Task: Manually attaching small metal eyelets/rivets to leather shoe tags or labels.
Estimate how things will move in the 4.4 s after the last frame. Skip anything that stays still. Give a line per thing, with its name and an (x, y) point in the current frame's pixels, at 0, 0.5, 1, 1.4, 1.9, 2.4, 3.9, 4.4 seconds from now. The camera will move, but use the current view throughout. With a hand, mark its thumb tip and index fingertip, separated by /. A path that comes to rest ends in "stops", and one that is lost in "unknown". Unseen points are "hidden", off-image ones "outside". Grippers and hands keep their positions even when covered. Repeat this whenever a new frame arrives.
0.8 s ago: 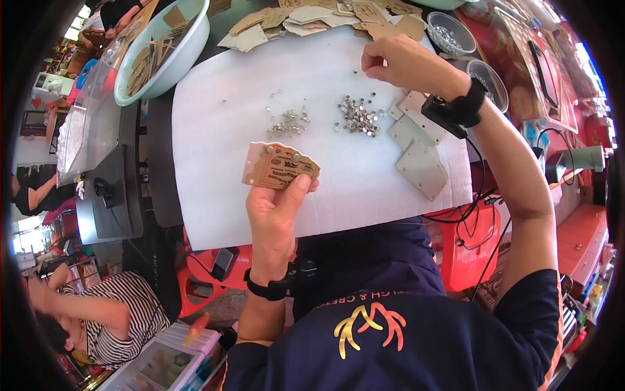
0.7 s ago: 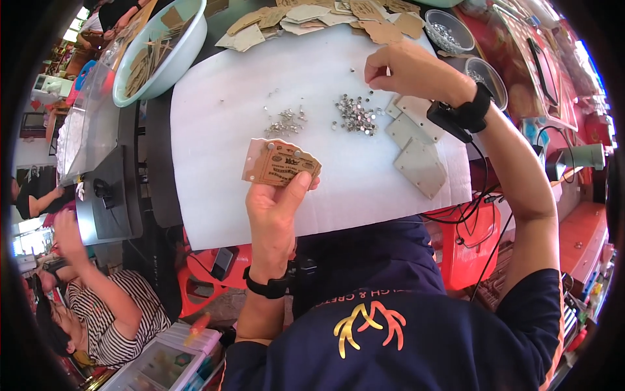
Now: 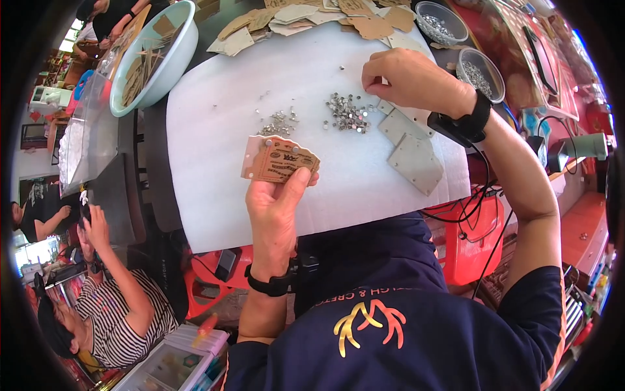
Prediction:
brown printed leather tag: (280, 160) (275, 165) (276, 165) (277, 156) (274, 146) (281, 149) (295, 152) (296, 154)
small silver rivet cap: hidden hidden hidden (359, 101) (325, 151) (320, 154) (330, 156) (333, 156)
left hand: (304, 171)/(292, 144) (296, 174)/(283, 149) (299, 176)/(283, 147) (299, 165)/(287, 139) (299, 152)/(289, 131) (306, 157)/(296, 132) (315, 160)/(304, 134) (315, 161)/(308, 138)
right hand: (378, 83)/(381, 85) (382, 98)/(383, 98) (381, 89)/(383, 90) (364, 102)/(365, 101) (334, 152)/(335, 150) (328, 156)/(330, 155) (337, 159)/(341, 158) (339, 157)/(338, 157)

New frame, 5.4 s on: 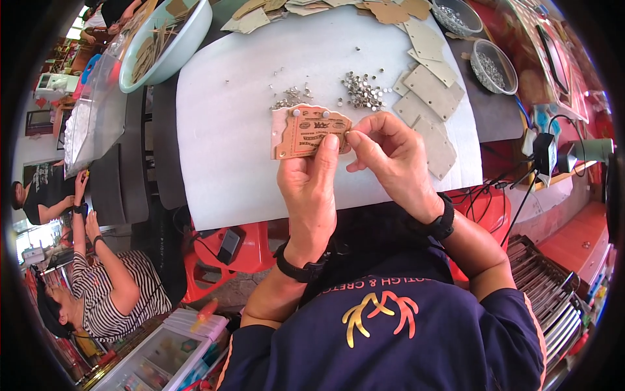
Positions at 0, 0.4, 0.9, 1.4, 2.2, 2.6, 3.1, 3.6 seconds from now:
brown printed leather tag: (311, 132) (312, 132) (309, 143) (316, 143) (312, 134) (318, 137) outside hidden
left hand: (330, 140)/(324, 117) (332, 140)/(322, 114) (339, 149)/(320, 117) (346, 154)/(333, 125) (339, 149)/(334, 120) (357, 165)/(342, 129) (328, 152)/(321, 124) (326, 153)/(326, 136)
right hand: (354, 136)/(353, 136) (354, 135)/(351, 133) (353, 146)/(353, 133) (357, 155)/(358, 147) (360, 141)/(355, 149) (360, 150)/(362, 148) outside (395, 20)/(401, 10)

